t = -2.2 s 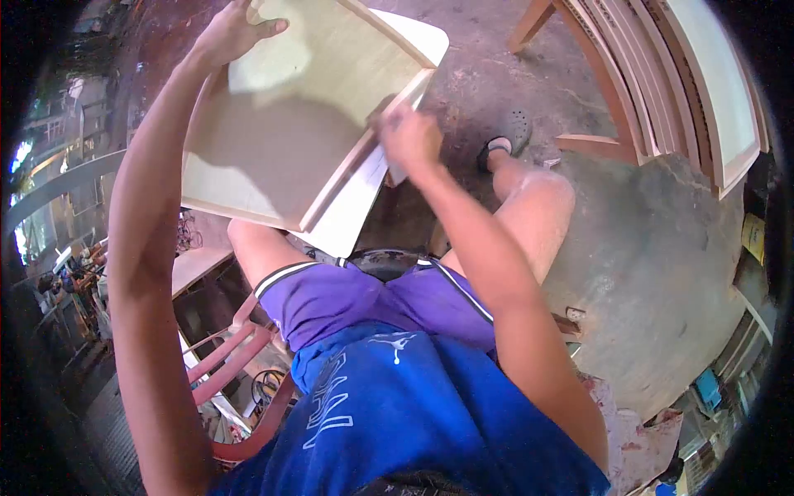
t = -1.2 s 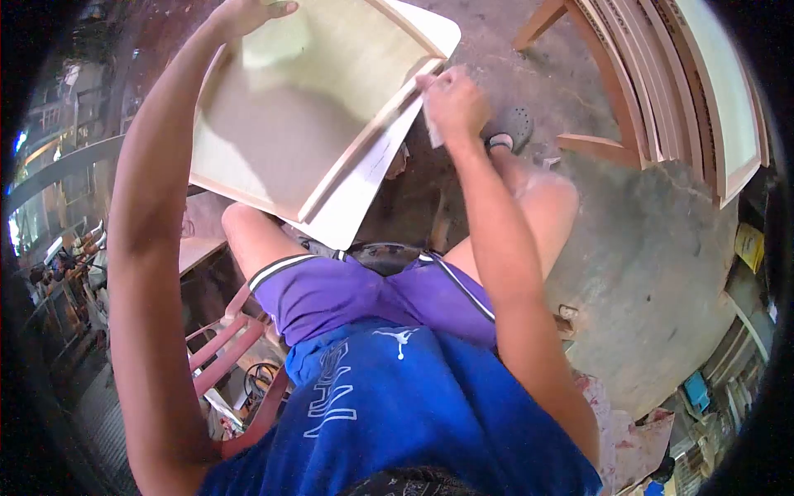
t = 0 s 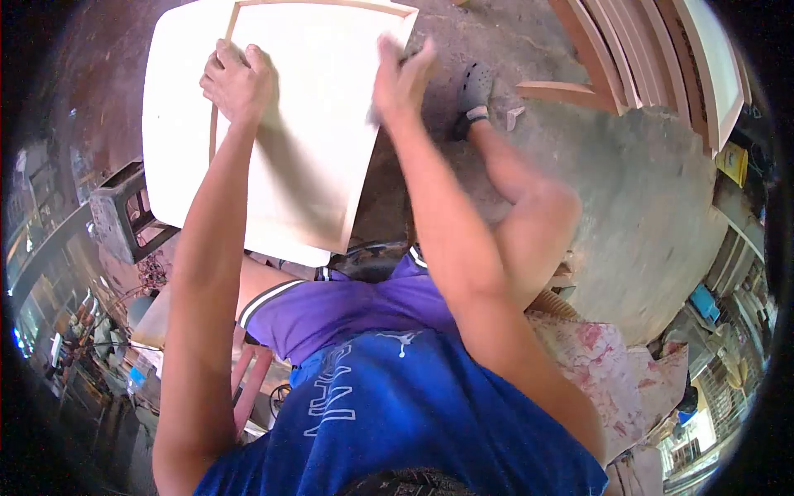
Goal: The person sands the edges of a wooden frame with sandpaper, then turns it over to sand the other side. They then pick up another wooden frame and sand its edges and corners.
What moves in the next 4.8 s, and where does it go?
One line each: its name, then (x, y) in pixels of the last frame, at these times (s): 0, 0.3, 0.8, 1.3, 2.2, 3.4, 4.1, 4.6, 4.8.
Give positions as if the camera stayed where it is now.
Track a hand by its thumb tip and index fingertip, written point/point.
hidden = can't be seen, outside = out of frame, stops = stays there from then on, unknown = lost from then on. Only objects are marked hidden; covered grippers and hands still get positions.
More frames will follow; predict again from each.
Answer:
light wooden framed panel: (304, 122) (305, 114) (305, 116) (310, 115) (306, 112) (237, 144) (269, 120) stops
folded gray sandpaper disc: (378, 99) (365, 128) (345, 187) (351, 181) (415, 70) (398, 191) (354, 222) (347, 218) (355, 209)
left hand: (253, 51)/(221, 43) (253, 53)/(220, 46) (255, 52)/(219, 44) (253, 51)/(219, 43) (256, 53)/(221, 42) (320, 239)/(299, 217) (253, 162)/(225, 169) (248, 159)/(220, 170) unknown
right hand: (378, 42)/(429, 41) (351, 84)/(429, 68) (331, 163)/(396, 130) (339, 153)/(396, 126) (395, 23)/(407, 29) (386, 159)/(385, 152) (325, 200)/(347, 189) (313, 195)/(339, 184) (323, 181)/(348, 172)

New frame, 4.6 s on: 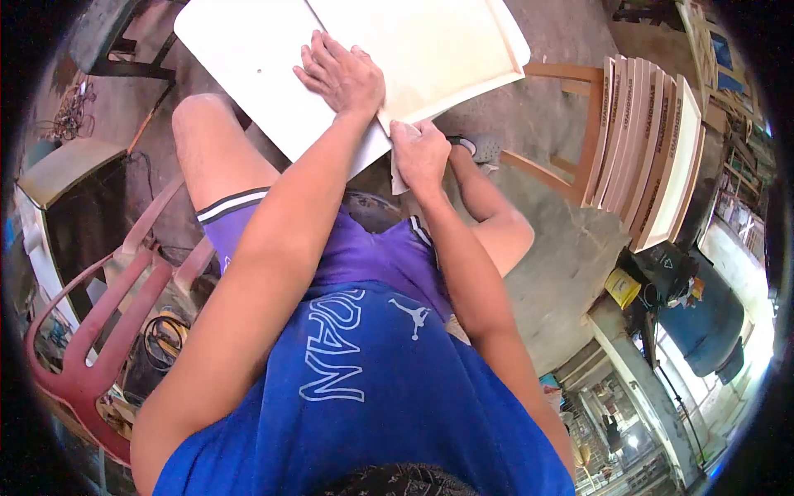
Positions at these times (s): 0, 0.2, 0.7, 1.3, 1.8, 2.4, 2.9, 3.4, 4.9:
light wooden framed panel: (409, 43) (410, 43) (412, 42) (415, 42) (416, 33) (413, 39) (415, 38) (418, 33) (444, 35)
folded gray sandpaper disc: (399, 161) (409, 159) (428, 142) (486, 120) (480, 124) (443, 130) (427, 141) (421, 143) (484, 106)
right hand: (393, 123)/(409, 131) (406, 119)/(422, 128) (430, 102)/(440, 119) (493, 84)/(495, 99) (494, 86)/(490, 104) (457, 95)/(465, 117) (426, 105)/(452, 109) (418, 114)/(450, 116) (484, 83)/(509, 106)

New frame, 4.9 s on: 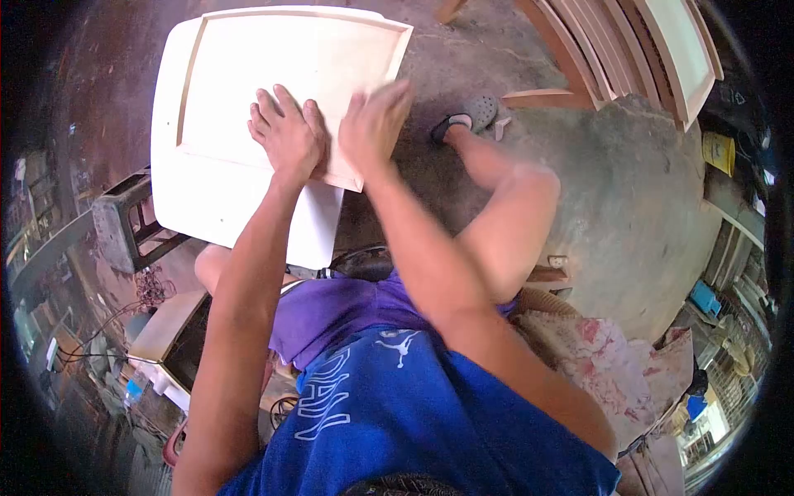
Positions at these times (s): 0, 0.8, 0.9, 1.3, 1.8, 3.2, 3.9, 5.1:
light wooden framed panel: (292, 93) (290, 90) (290, 90) (289, 91) (293, 86) (287, 116) (286, 121) (285, 125)
folded gray sandpaper disc: (378, 112) (411, 11) (405, 51) (401, 55) (478, 91) (414, 118) (379, 185) (369, 128)
right hand: (355, 96)/(406, 84) (387, 6)/(431, 2) (374, 38)/(421, 25) (371, 46)/(418, 32) (478, 74)/(475, 66) (409, 117)/(401, 106) (362, 204)/(379, 171) (342, 135)/(362, 122)

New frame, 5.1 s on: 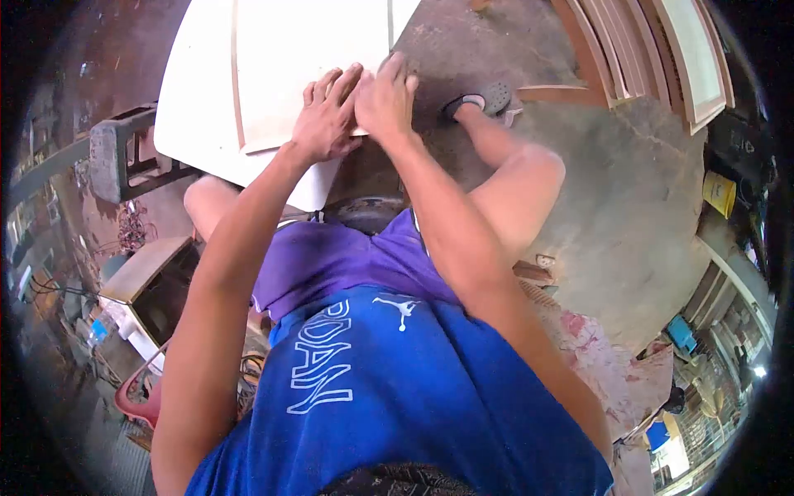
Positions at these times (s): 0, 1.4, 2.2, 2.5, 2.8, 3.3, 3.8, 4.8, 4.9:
light wooden framed panel: (310, 56) (196, 122) (184, 126) (205, 107) (195, 64) (185, 124) (173, 161) (169, 148) (172, 147)
folded gray sandpaper disc: (392, 72) (226, 211) (351, 96) (459, 122) (456, 144) (440, 187) (301, 157) (333, 108) (345, 83)
left hand: (355, 138)/(366, 81) (229, 230)/(210, 204) (149, 231)/(140, 204) (120, 231)/(117, 207) (103, 172)/(97, 161) (243, 75)/(232, 46) (263, 152)/(236, 121) (275, 138)/(233, 114) (272, 140)/(234, 117)
right hand: (365, 74)/(386, 66) (193, 200)/(222, 115) (350, 106)/(326, 46) (451, 130)/(451, 91) (450, 150)/(447, 115) (429, 182)/(429, 159) (279, 135)/(295, 138) (313, 81)/(342, 72) (326, 70)/(349, 56)

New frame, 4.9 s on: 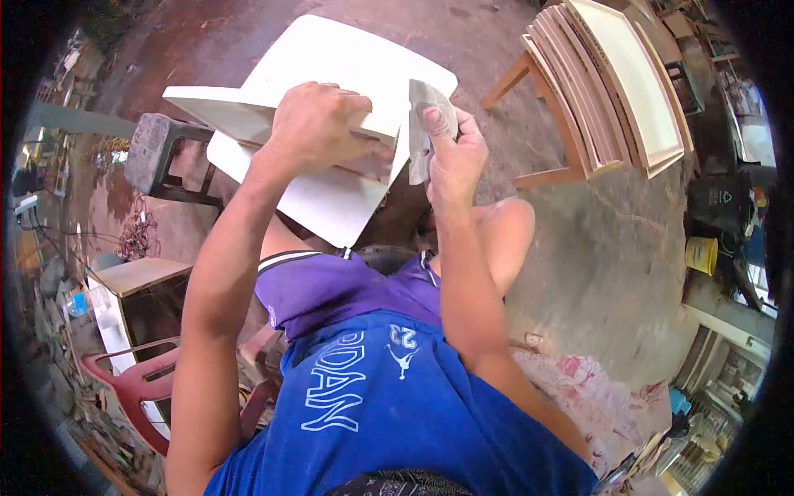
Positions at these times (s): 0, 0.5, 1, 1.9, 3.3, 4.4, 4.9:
folded gray sandpaper disc: (427, 124) (421, 124) (408, 117) (406, 118) (419, 119) (392, 150) (410, 142)
left hand: (371, 147)/(350, 123) (374, 143)/(351, 120) (375, 151)/(350, 124) (370, 150)/(349, 128) (372, 163)/(346, 137) (376, 180)/(361, 136) (379, 181)/(359, 137)
right hand: (422, 111)/(429, 110) (422, 114)/(423, 107) (397, 116)/(407, 113) (395, 118)/(408, 119) (407, 114)/(418, 123) (402, 143)/(391, 139) (412, 134)/(403, 134)

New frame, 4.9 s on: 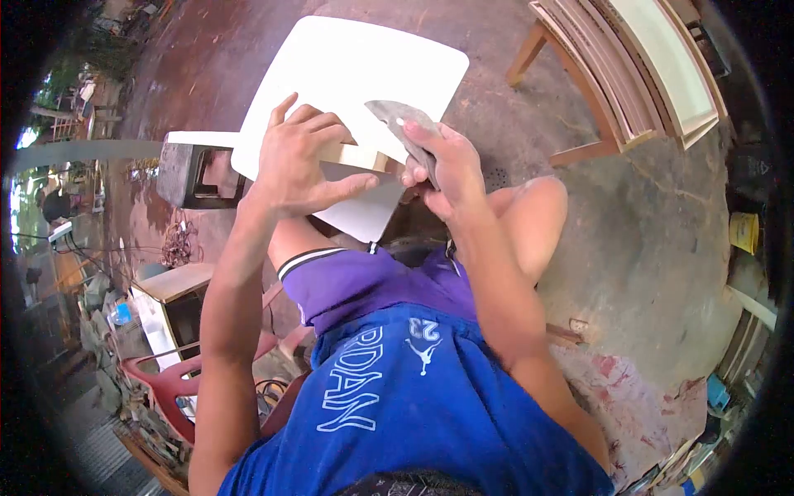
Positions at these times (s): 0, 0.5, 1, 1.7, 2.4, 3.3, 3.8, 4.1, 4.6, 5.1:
light wooden framed panel: (283, 146) (275, 142) (269, 143) (280, 146) (277, 148) (278, 155) (287, 173) (285, 173) (275, 172) (274, 171)
folded gray sandpaper disc: (406, 134) (380, 134) (377, 136) (391, 126) (394, 126) (417, 116) (415, 165) (375, 175) (388, 170) (388, 167)
left hand: (373, 180)/(349, 137) (370, 176)/(345, 138) (365, 173)/(348, 134) (371, 173)/(346, 140) (371, 182)/(347, 146) (373, 185)/(349, 147) (359, 185)/(339, 181) (342, 178)/(341, 173) (333, 176)/(336, 174) (334, 173)/(337, 172)
right hand: (403, 126)/(399, 126) (374, 140)/(387, 138) (363, 138)/(382, 141) (379, 137)/(390, 146) (380, 132)/(394, 132) (409, 112)/(414, 111) (419, 163)/(409, 156) (380, 173)/(368, 175) (388, 164)/(376, 169) (384, 161)/(381, 161)

